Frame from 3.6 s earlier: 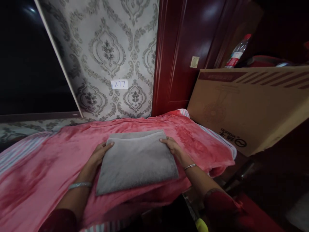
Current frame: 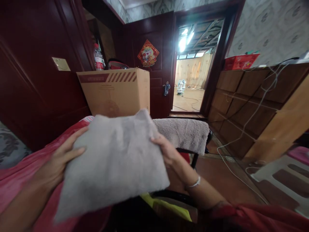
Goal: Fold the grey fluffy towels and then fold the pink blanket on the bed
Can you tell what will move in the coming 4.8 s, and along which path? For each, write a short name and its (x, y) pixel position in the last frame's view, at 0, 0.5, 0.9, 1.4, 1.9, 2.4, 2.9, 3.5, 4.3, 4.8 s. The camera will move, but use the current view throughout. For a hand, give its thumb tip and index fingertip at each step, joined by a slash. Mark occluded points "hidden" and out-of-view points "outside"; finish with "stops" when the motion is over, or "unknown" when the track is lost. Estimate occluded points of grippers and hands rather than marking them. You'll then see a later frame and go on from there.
folded grey fluffy towel: (113, 164) (182, 127) (181, 131) (180, 132) (179, 133) (179, 133) (178, 131) (179, 135) stops
left hand: (97, 136)/(95, 123) (157, 117)/(156, 108) (157, 119)/(157, 110) (165, 121)/(162, 110) (171, 135)/(170, 115) (167, 136)/(169, 115) (161, 134)/(164, 115) (169, 130)/(169, 122) (167, 122)/(168, 125) (166, 122)/(165, 126)
right hand: (150, 140)/(146, 133) (201, 116)/(196, 111) (202, 119)/(201, 111) (196, 119)/(199, 115) (183, 135)/(181, 115) (188, 138)/(186, 115) (193, 135)/(190, 115) (176, 120)/(169, 116) (172, 123)/(170, 118) (172, 122)/(171, 118)

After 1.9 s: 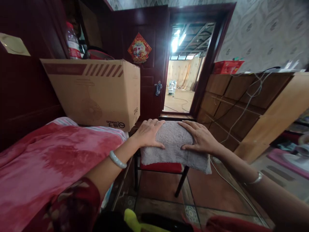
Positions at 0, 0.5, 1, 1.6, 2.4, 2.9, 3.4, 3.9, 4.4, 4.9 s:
pink fleece blanket: (41, 174) (41, 174) (41, 174) (41, 174) (41, 174) (41, 174) (41, 174) (41, 174) hidden outside
left hand: (165, 148)/(164, 122) (160, 149)/(162, 122) (152, 145)/(157, 122) (163, 142)/(163, 133) (160, 131)/(162, 135) (159, 134)/(158, 139) (105, 212)/(116, 197) unknown
right hand: (180, 149)/(177, 122) (186, 152)/(183, 123) (190, 147)/(188, 122) (172, 130)/(163, 124) (166, 132)/(164, 126) (166, 131)/(165, 125) (157, 146)/(151, 131) (110, 222)/(97, 215) (94, 192)/(100, 183) (102, 186)/(107, 176)

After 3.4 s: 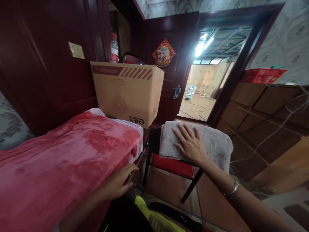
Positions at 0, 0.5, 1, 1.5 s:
pink fleece blanket: (53, 174) (53, 174) outside outside
left hand: (131, 182)/(139, 174) outside unknown
right hand: (176, 141)/(173, 128) (130, 193)/(121, 185) (118, 168)/(122, 164) (123, 166)/(127, 160)

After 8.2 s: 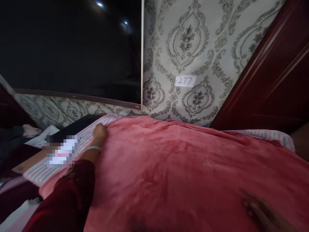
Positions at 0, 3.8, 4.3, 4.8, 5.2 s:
pink fleece blanket: (174, 174) (173, 194) (190, 184) (190, 184) (213, 175)
left hand: (105, 127)/(102, 128) (17, 208)/(14, 213) unknown

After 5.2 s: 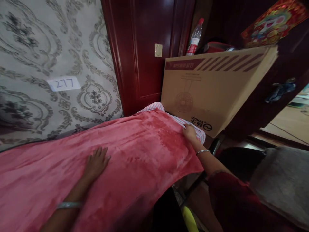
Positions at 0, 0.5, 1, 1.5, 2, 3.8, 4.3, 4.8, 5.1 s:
pink fleece blanket: (94, 174) (96, 165) (99, 162) (99, 164) (100, 163) (115, 151) (116, 155) (116, 157) (116, 153)
left hand: (106, 155)/(105, 148) (107, 156)/(106, 149) (107, 156)/(106, 149) (108, 157)/(106, 149) (109, 160)/(107, 152) (110, 126)/(108, 126) (104, 128)/(103, 129) (122, 129)/(121, 126) (122, 127)/(120, 127)
right hand: (184, 128)/(183, 126) (181, 131)/(180, 129) (192, 122)/(191, 120) (192, 130)/(192, 128) (157, 128)/(156, 124) (148, 110)/(151, 105) (150, 113)/(151, 112) (156, 112)/(157, 113) (160, 111)/(161, 111)

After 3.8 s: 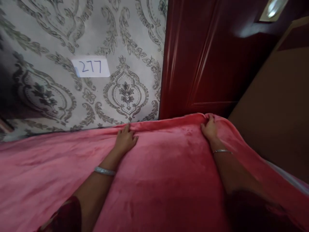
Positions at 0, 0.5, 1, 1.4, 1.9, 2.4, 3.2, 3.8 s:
pink fleece blanket: (130, 180) (130, 187) (131, 187) (133, 182) (133, 180) (135, 178) (140, 175) (146, 180)
left hand: (135, 136)/(134, 133) (127, 135)/(127, 136) (150, 146)/(150, 139) (151, 144)/(149, 141) (157, 151)/(159, 141) (158, 151)/(159, 141) (158, 149)/(159, 140) (157, 148)/(158, 138)
right hand: (201, 124)/(207, 116) (201, 129)/(203, 126) (214, 131)/(215, 131) (225, 132)/(227, 132) (222, 134)/(221, 133) unknown

